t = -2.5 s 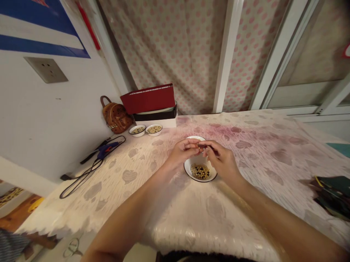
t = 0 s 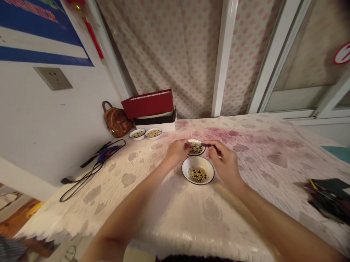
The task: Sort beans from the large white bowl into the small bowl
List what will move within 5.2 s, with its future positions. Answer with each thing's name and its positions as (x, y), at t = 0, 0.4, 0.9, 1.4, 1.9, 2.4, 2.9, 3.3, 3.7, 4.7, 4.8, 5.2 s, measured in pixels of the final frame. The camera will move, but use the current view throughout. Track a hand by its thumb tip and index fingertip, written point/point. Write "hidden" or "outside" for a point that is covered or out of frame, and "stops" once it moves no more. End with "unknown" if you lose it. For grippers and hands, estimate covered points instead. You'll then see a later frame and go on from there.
small dark red-handled knife: (210, 146) (211, 145) (210, 146) (205, 150) (203, 152) (202, 152) (202, 152) (202, 153) (201, 152) (210, 145) stops
left hand: (191, 150)/(192, 149) (195, 150)/(195, 150) (192, 143)/(194, 141) (197, 152)/(197, 145) (197, 155)/(198, 146) (197, 155)/(198, 146) (197, 155)/(198, 147) (198, 156)/(199, 147) (197, 156)/(198, 147) (192, 150)/(192, 149) (194, 152)/(193, 150) (194, 150)/(195, 149)
right hand: (210, 147)/(203, 144) (211, 147)/(204, 144) (210, 147)/(202, 145) (204, 152)/(197, 148) (201, 153)/(194, 149) (201, 153)/(194, 150) (201, 153)/(193, 150) (201, 153)/(193, 151) (201, 153)/(193, 150) (211, 147)/(203, 144) stops

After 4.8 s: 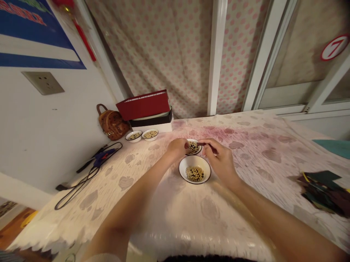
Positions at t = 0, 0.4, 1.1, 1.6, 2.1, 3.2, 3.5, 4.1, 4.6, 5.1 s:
small dark red-handled knife: (206, 144) (206, 145) (203, 147) (200, 150) (199, 150) (205, 145) (206, 145) (206, 145) (205, 146) (201, 149)
left hand: (191, 151)/(189, 149) (190, 150)/(192, 149) (198, 154)/(195, 151) (195, 154)/(193, 153) (195, 154)/(193, 153) (188, 153)/(192, 151) (191, 153)/(187, 152) (192, 151)/(191, 150) (188, 145)/(190, 145) (198, 154)/(195, 153)
right hand: (206, 146)/(198, 144) (205, 146)/(198, 144) (202, 149)/(194, 146) (200, 151)/(192, 148) (199, 151)/(191, 149) (205, 146)/(198, 145) (205, 146)/(198, 144) (205, 147)/(198, 145) (205, 147)/(198, 144) (201, 150)/(193, 148)

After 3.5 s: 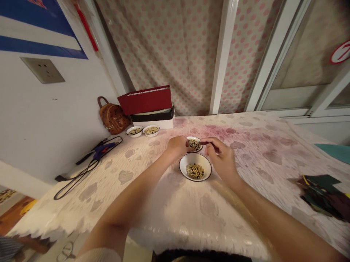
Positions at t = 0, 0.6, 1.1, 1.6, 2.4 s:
left hand: (192, 150)/(188, 150) (193, 149)/(192, 148) (190, 143)/(191, 142) (200, 152)/(197, 151) (197, 154)/(196, 153)

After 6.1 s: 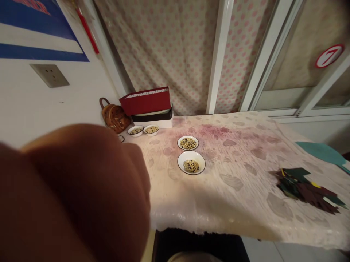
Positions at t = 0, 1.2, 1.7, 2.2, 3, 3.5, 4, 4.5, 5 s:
small dark red-handled knife: hidden hidden hidden (258, 116) (225, 123) (214, 128) (199, 140) (197, 142) (196, 143)

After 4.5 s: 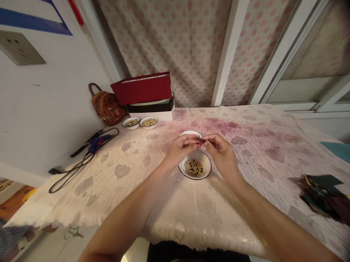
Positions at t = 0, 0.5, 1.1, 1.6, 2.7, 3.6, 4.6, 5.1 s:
small dark red-handled knife: (203, 140) (202, 141) (202, 142) (203, 142) (211, 137) (206, 141) (204, 142) (211, 138)
left hand: (200, 146)/(199, 138) (199, 147)/(199, 138) (199, 147)/(199, 139) (199, 147)/(198, 139) (190, 144)/(190, 142) (201, 147)/(200, 137) (199, 145)/(198, 137) (193, 149)/(197, 144)
right hand: (205, 142)/(202, 141) (203, 143)/(200, 142) (203, 143)/(200, 143) (203, 144)/(200, 143) (214, 139)/(209, 139) (206, 142)/(201, 141) (206, 142)/(201, 142) (214, 139)/(210, 139)

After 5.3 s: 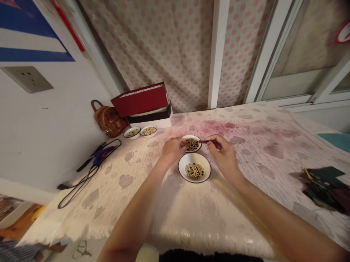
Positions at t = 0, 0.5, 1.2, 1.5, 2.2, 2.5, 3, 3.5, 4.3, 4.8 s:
left hand: (187, 148)/(189, 146) (189, 146)/(191, 144) (197, 148)/(197, 140) (198, 148)/(198, 139) (196, 149)/(197, 140) (194, 152)/(196, 145) (192, 147)/(194, 146) (192, 140)/(190, 139) (198, 143)/(196, 138) (199, 143)/(197, 138)
right hand: (210, 142)/(206, 143) (209, 143)/(205, 143) (206, 144)/(202, 144) (204, 146)/(199, 144) (208, 143)/(204, 144) (210, 142)/(206, 142) (210, 141)/(206, 142) (209, 143)/(204, 143) (204, 145)/(203, 145) (202, 147)/(202, 146)

